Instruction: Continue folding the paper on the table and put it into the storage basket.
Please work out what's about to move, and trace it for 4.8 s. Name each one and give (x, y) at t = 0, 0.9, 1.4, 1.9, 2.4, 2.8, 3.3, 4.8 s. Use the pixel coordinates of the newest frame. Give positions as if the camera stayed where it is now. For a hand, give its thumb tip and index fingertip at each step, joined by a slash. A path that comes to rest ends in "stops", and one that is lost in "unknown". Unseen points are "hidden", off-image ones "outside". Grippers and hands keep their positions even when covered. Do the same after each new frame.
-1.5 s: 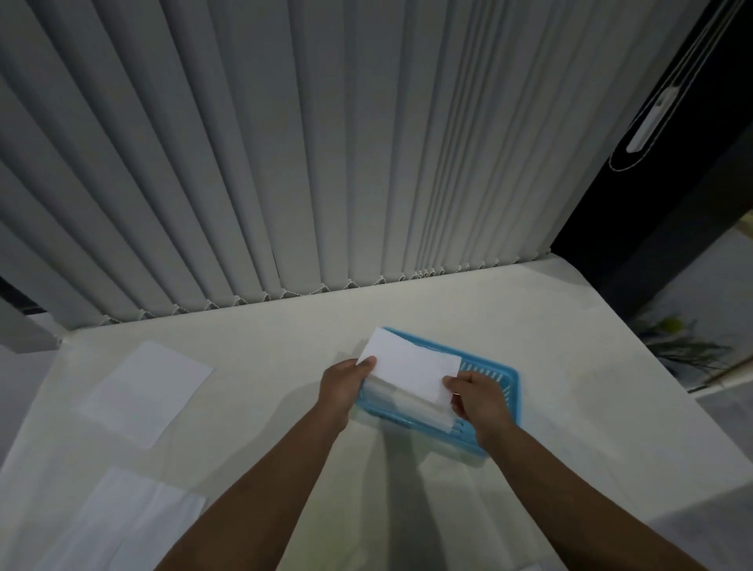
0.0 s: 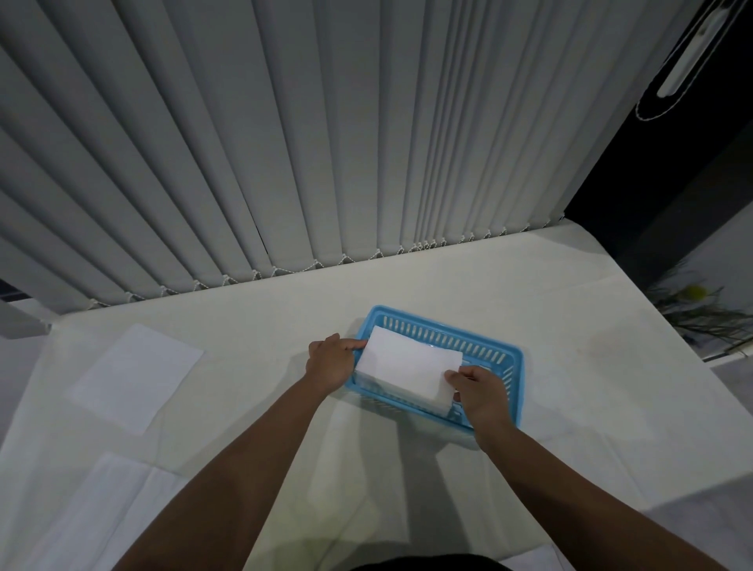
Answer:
blue plastic basket: (437, 371) (437, 371) (436, 375) (355, 379) (272, 410) stops
white paper sheet: (409, 365) (408, 364) (239, 403) stops
white paper sheet: (104, 520) (104, 520) (104, 520) (104, 520) (104, 520) (104, 520) (85, 549) (96, 548)
left hand: (340, 340)/(365, 340) (384, 361)/(376, 332) (359, 343)/(360, 350) (274, 353)/(279, 360) (199, 379)/(209, 377) (149, 405)/(151, 394) (82, 531)/(37, 518) (75, 534)/(82, 513)
right hand: (446, 371)/(447, 373) (427, 386)/(445, 351) (483, 377)/(515, 366) (407, 374)/(440, 358) (314, 422)/(367, 402) (249, 434)/(279, 391) (105, 485)/(100, 454) (157, 521)/(156, 498)

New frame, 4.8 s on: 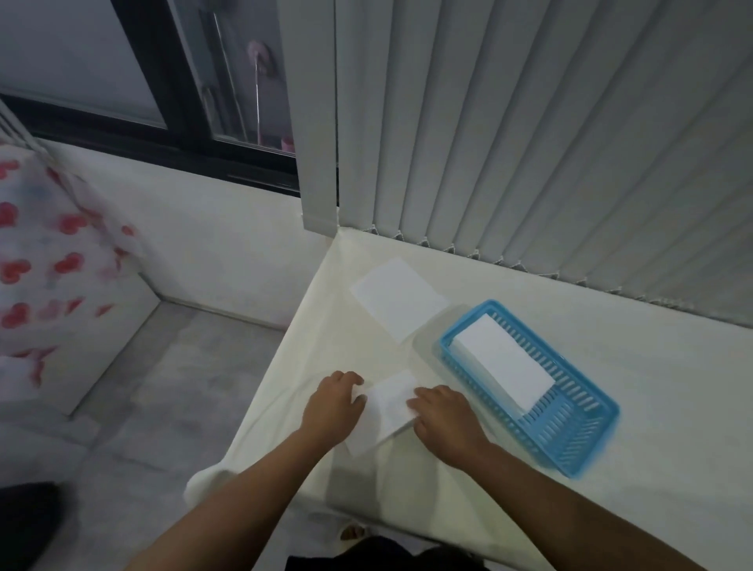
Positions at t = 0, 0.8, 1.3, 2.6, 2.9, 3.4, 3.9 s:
white paper sheet: (384, 411) (401, 338) (448, 321) (516, 357) (518, 348) (519, 340) (515, 365)
left hand: (363, 392)/(360, 380) (391, 337)/(389, 329) (424, 311)/(424, 314) (489, 327)/(491, 329) (490, 316)/(494, 320) (483, 308)/(482, 312) (462, 316)/(468, 325)
right hand: (417, 416)/(407, 399) (425, 364)/(417, 384) (472, 356)/(476, 370) (535, 395)/(540, 401) (528, 377)/(527, 388) (536, 378)/(542, 384) (555, 397)/(557, 402)

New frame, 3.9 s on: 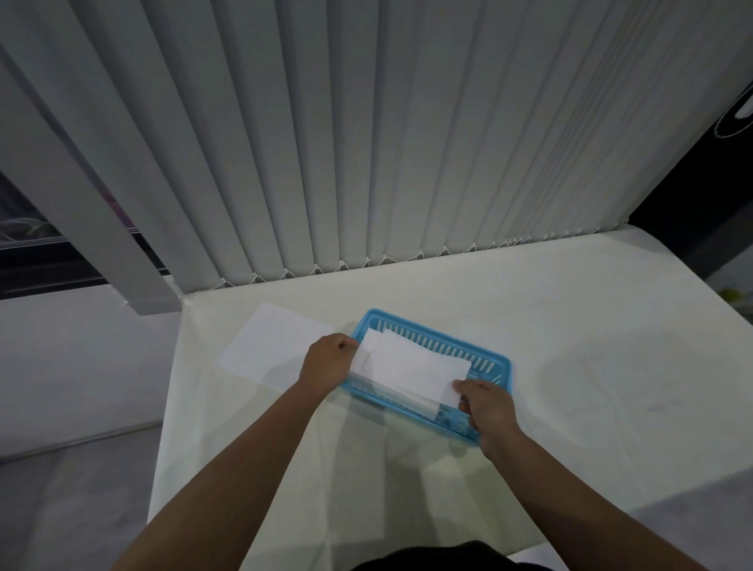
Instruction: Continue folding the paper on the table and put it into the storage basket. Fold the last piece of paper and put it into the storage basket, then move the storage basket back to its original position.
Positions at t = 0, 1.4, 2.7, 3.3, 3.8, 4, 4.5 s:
white paper sheet: (275, 345) (275, 345) (275, 345) (275, 349) (279, 350) (294, 346) (302, 351)
left hand: (345, 344)/(356, 347) (349, 342)/(362, 335) (259, 367)/(240, 351) (255, 350)/(225, 331) (249, 341)/(241, 337) (271, 358)/(268, 354) (283, 362)/(272, 356)
right hand: (455, 383)/(457, 388) (445, 378)/(447, 383) (332, 337)/(335, 311) (273, 323)/(267, 303) (272, 303)/(269, 308) (295, 303)/(291, 309) (331, 325)/(322, 331)

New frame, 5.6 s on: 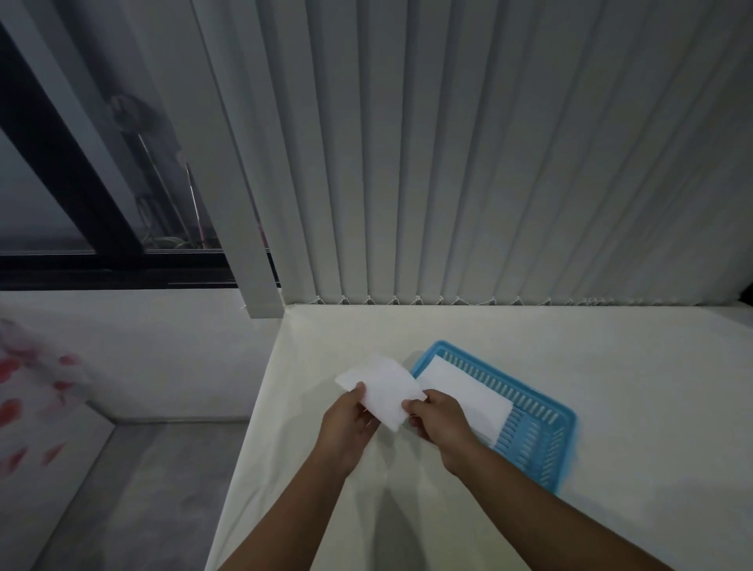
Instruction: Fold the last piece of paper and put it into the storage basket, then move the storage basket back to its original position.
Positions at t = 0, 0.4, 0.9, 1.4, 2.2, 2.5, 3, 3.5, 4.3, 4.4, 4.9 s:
white paper sheet: (382, 390) (444, 382) (488, 410) (485, 408) (468, 402) (464, 398) (461, 399) (461, 395) (465, 402) (465, 402) (482, 395)
left hand: (366, 387)/(372, 384) (436, 385)/(434, 372) (452, 385)/(453, 387) (443, 365)/(443, 375) (403, 365)/(418, 365) (406, 366)/(419, 368) (405, 367)/(421, 369) (453, 393)/(450, 366) (435, 362)/(411, 348) (431, 354)/(412, 352) (439, 341)/(452, 369)
right hand: (405, 404)/(406, 407) (468, 395)/(469, 395) (528, 412)/(524, 414) (513, 429)/(512, 424) (512, 418)/(510, 428) (505, 409)/(499, 417) (498, 404)/(499, 413) (469, 410)/(488, 390) (530, 429)/(571, 415) (541, 436)/(590, 434) (554, 424)/(569, 427)

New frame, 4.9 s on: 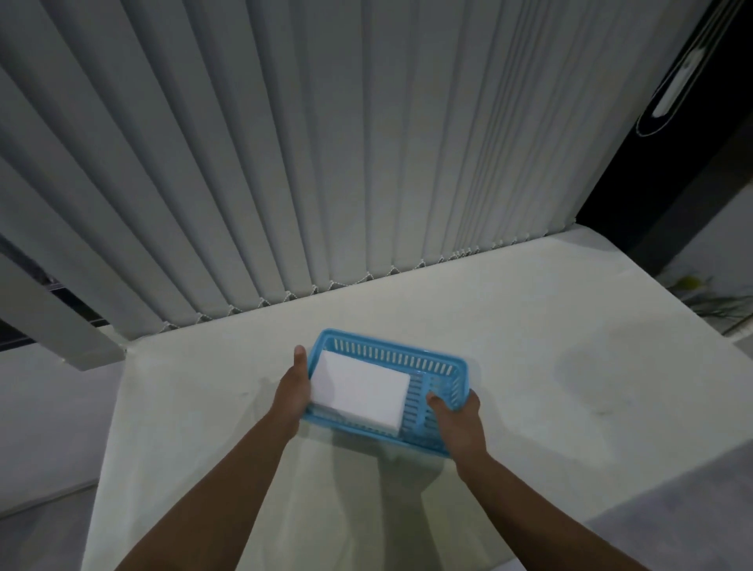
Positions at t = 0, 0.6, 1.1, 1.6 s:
blue plastic basket: (385, 391) (497, 313) (519, 283) (531, 277)
white paper sheet: (359, 390) (484, 311) (510, 281) (525, 274)
left hand: (301, 347)/(326, 370) (436, 295)/(450, 306) (470, 286)/(478, 284) (492, 280)/(497, 271)
right hand: (430, 398)/(446, 393) (545, 292)/(545, 298) (566, 262)/(561, 267) (571, 255)/(572, 261)

